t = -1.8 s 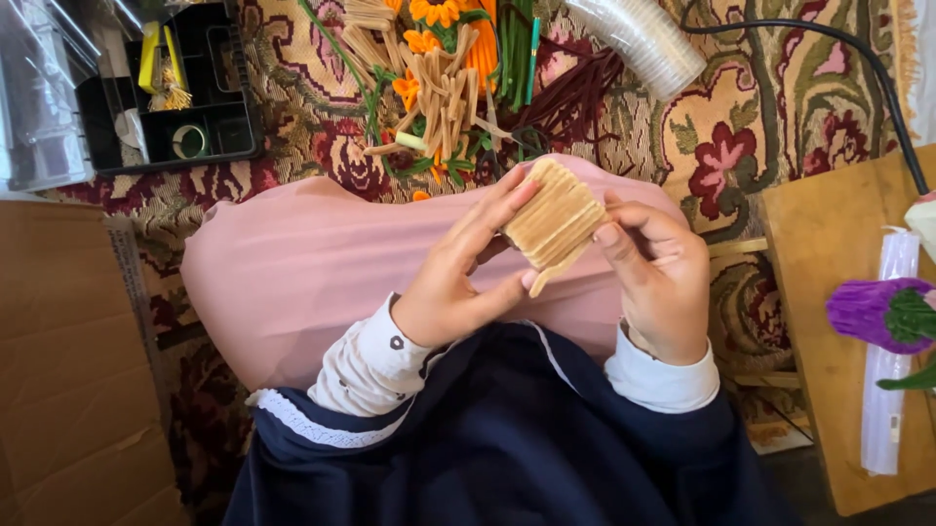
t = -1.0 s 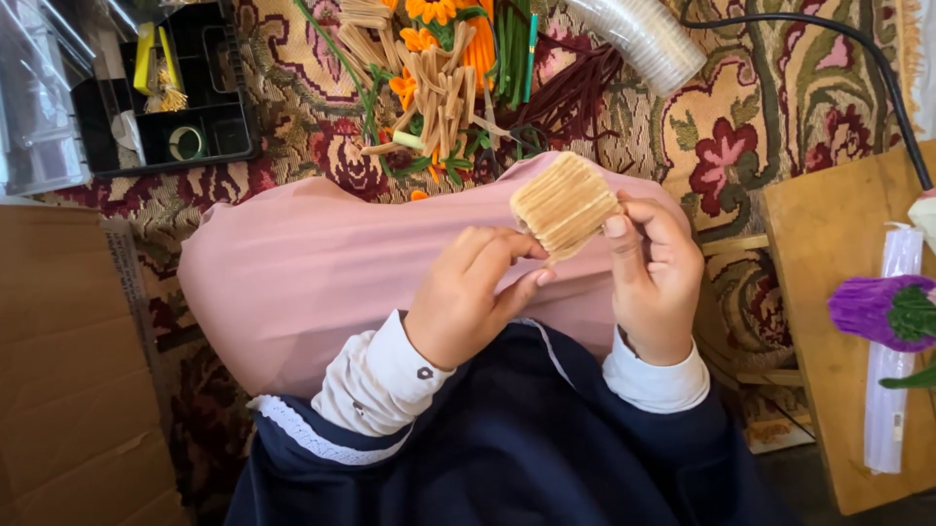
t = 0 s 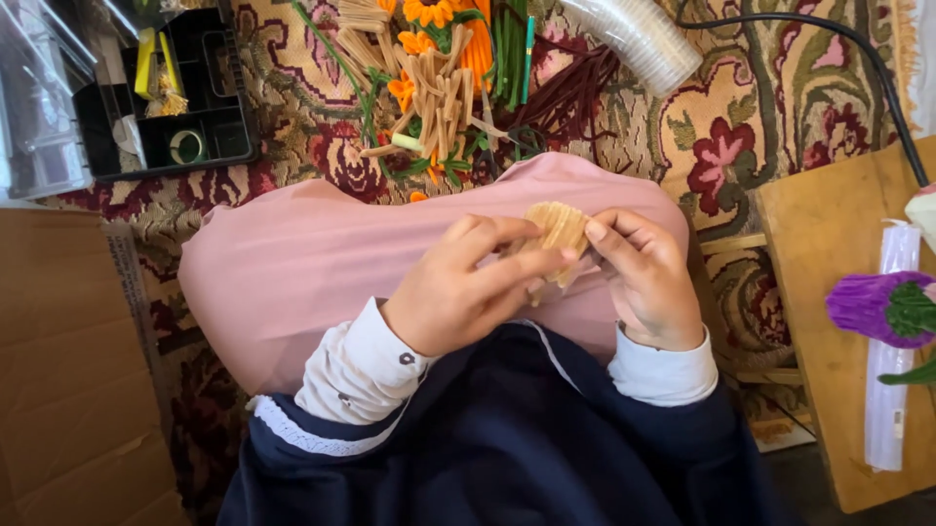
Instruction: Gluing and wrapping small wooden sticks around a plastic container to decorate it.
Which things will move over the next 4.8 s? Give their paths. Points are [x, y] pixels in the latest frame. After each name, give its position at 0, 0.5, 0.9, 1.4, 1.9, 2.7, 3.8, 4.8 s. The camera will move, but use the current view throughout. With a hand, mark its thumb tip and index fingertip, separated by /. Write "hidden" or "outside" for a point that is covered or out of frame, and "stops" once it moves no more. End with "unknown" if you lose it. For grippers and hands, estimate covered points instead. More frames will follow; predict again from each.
small clear plastic cup covered in tan sticks: [556, 241] [554, 246] [552, 246] [533, 261] [539, 256] [542, 225] [564, 228] [553, 228]
left hand: [542, 275]/[560, 253] [537, 291]/[547, 251] [539, 285]/[536, 264] [543, 269]/[543, 210] [542, 265]/[547, 253] [537, 264]/[550, 245] [537, 253]/[542, 243] [553, 253]/[537, 243]
right hand: [595, 226]/[586, 237] [589, 225]/[582, 235] [584, 229]/[578, 241] [564, 251]/[571, 260] [552, 277]/[561, 265] [558, 270]/[571, 256] [565, 273]/[593, 203] [584, 252]/[593, 237]

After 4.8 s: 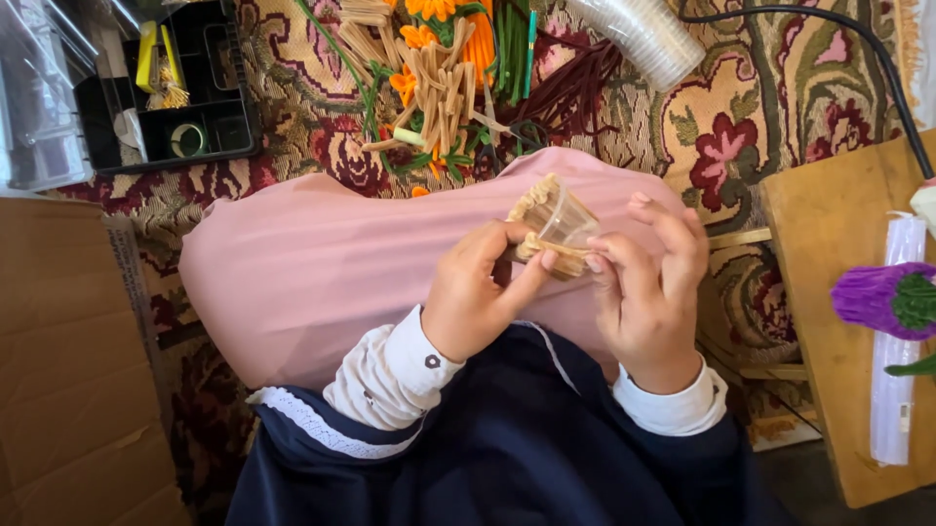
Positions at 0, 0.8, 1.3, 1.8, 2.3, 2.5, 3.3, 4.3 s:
left hand: [554, 252]/[539, 242] [539, 239]/[526, 239] [542, 245]/[530, 239] [549, 248]/[530, 239] [545, 251]/[536, 236] [542, 249]/[533, 231] [540, 268]/[541, 253] [546, 277]/[551, 263]
right hand: [585, 251]/[595, 236] [577, 252]/[590, 238] [565, 257]/[581, 245] [572, 262]/[602, 235] [571, 260]/[586, 253] [604, 254]/[599, 256] [606, 279]/[621, 253] [583, 275]/[591, 277]

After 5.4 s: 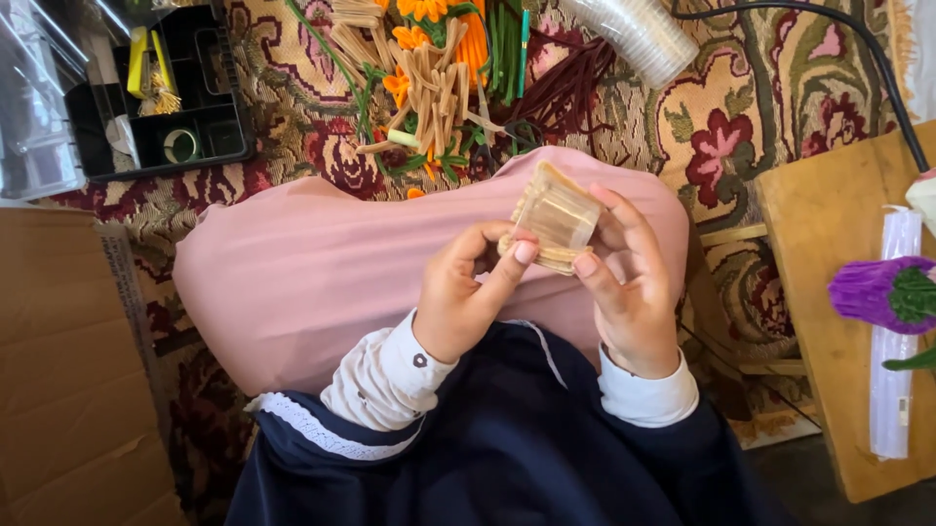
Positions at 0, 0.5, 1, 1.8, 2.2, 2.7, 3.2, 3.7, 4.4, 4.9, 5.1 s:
small clear plastic cup covered in tan sticks: [556, 219] [548, 222] [570, 244] [570, 247] [586, 243] [591, 247] [586, 246] [593, 243] [591, 244] [606, 235] [562, 296]
tan pipe cleaner stick: hidden hidden hidden hidden hidden hidden [553, 235] [577, 242] [568, 229] [527, 189] [503, 175]
left hand: [533, 248]/[537, 234] [536, 250]/[539, 243] [514, 250]/[527, 232] [528, 251]/[530, 257] [542, 254]/[541, 237] [561, 248]/[563, 238] [535, 241]/[536, 229] [558, 256]/[549, 221] [550, 244]/[549, 201] [513, 222]/[512, 175] [485, 212]/[486, 164]
right hand: [575, 259]/[599, 182] [563, 266]/[589, 195] [577, 274]/[608, 189] [569, 270]/[596, 188] [572, 263]/[626, 191] [553, 269]/[615, 211] [594, 256]/[617, 201] [591, 256]/[623, 204] [583, 256]/[632, 201] [651, 229]/[644, 176] [561, 296]/[558, 248]

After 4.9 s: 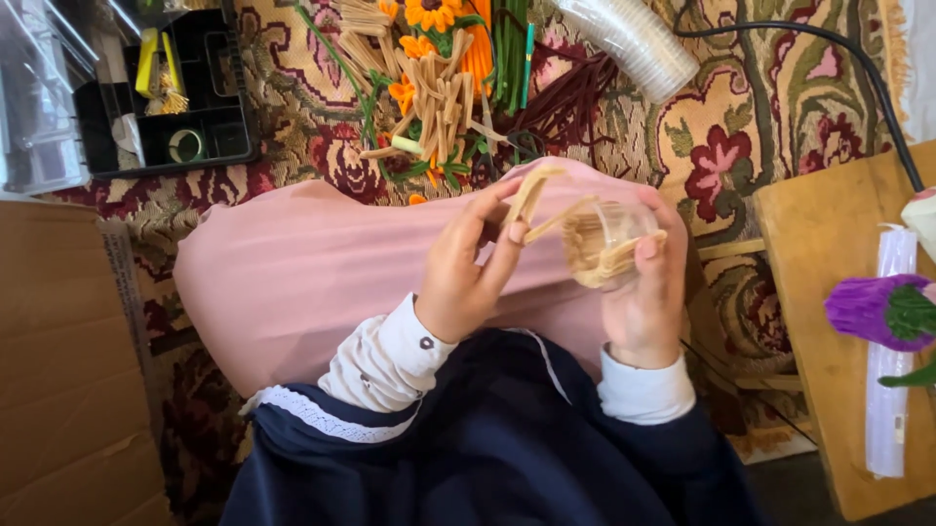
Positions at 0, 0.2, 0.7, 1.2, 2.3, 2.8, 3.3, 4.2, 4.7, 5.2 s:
small clear plastic cup covered in tan sticks: [607, 243] [564, 302] [507, 343] stops
tan pipe cleaner stick: [532, 196] [509, 183] [528, 207] [516, 197] [513, 252] [551, 259] [555, 232] [523, 217] [513, 218] [528, 198]
left hand: [518, 227]/[519, 182] [491, 217]/[493, 172] [512, 228]/[511, 198] [399, 174]/[407, 155] [451, 186]/[458, 172] [558, 220]/[566, 207] [534, 200]/[544, 187] [499, 131]/[508, 116] [464, 111]/[476, 101] [504, 143]/[510, 133]
right hand: [650, 237]/[643, 188] [562, 303]/[559, 256] [558, 211]/[552, 211] [641, 187]/[634, 185] [622, 176]/[610, 157] [567, 215]/[595, 206] [575, 197]/[564, 197] [567, 223]/[531, 215] [536, 249]/[527, 241] [534, 219]/[519, 205]

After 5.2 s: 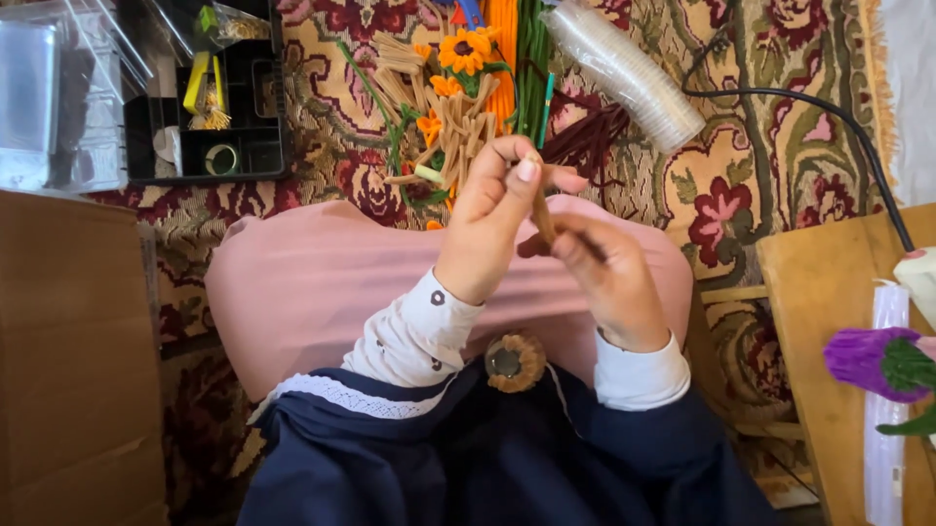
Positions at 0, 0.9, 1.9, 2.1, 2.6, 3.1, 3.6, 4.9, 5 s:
tan pipe cleaner stick: [541, 213] [539, 211] [543, 200] [542, 213] [538, 217] [524, 211] [513, 218] [528, 233] [528, 233]
left hand: [523, 163]/[529, 155] [518, 188]/[542, 182] [542, 195]/[538, 180] [546, 191]/[538, 182] [533, 184]/[535, 190] [494, 154]/[500, 161] [464, 137]/[471, 144] [522, 219]/[523, 219] [520, 219]/[520, 219]
right hand: [546, 232]/[531, 222] [564, 231]/[549, 243] [550, 223]/[540, 226] [551, 225]/[541, 225] [544, 234]/[535, 243] [543, 247]/[527, 267] [542, 284]/[547, 299] [528, 241]/[533, 230] [528, 238]/[529, 234]

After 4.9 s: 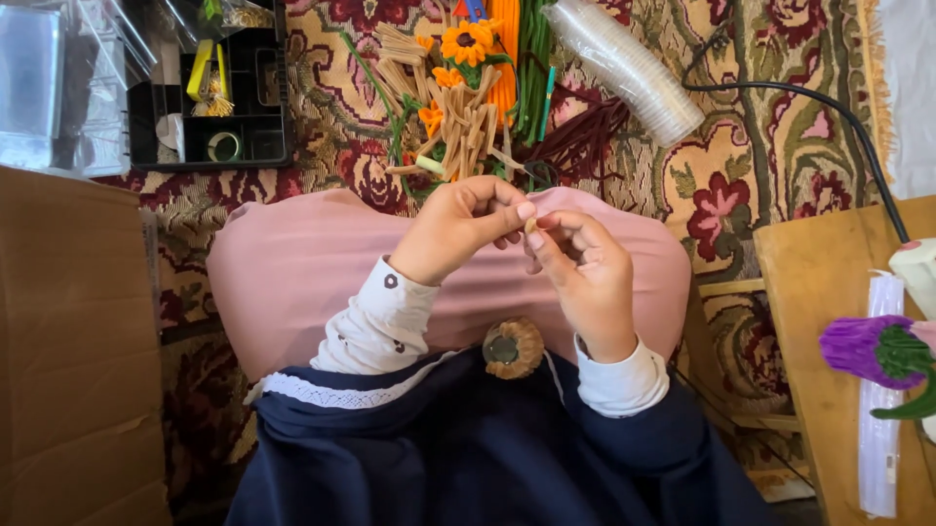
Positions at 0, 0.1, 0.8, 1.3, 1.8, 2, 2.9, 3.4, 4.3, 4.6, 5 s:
tan pipe cleaner stick: [531, 226] [531, 227] [532, 224] [539, 217] [538, 223] [544, 221] [537, 216] [533, 215] [551, 195] [613, 243] [542, 321]
left hand: [526, 212]/[526, 213] [523, 212]/[523, 212] [519, 210]/[528, 213] [527, 186]/[532, 187] [524, 187]/[535, 189] [533, 180]/[540, 183] [530, 180]/[535, 179] [517, 178]/[528, 176] [512, 207]/[516, 196] [511, 305]/[497, 259] [512, 348]/[492, 304]
right hand: [531, 234]/[536, 223] [531, 231]/[532, 228] [525, 231]/[530, 238] [548, 231]/[559, 212] [543, 248]/[537, 254] [550, 239]/[558, 216] [536, 243]/[526, 243] [531, 243]/[529, 263] [588, 196]/[564, 177] [642, 224]/[624, 213] [538, 302]/[534, 307]

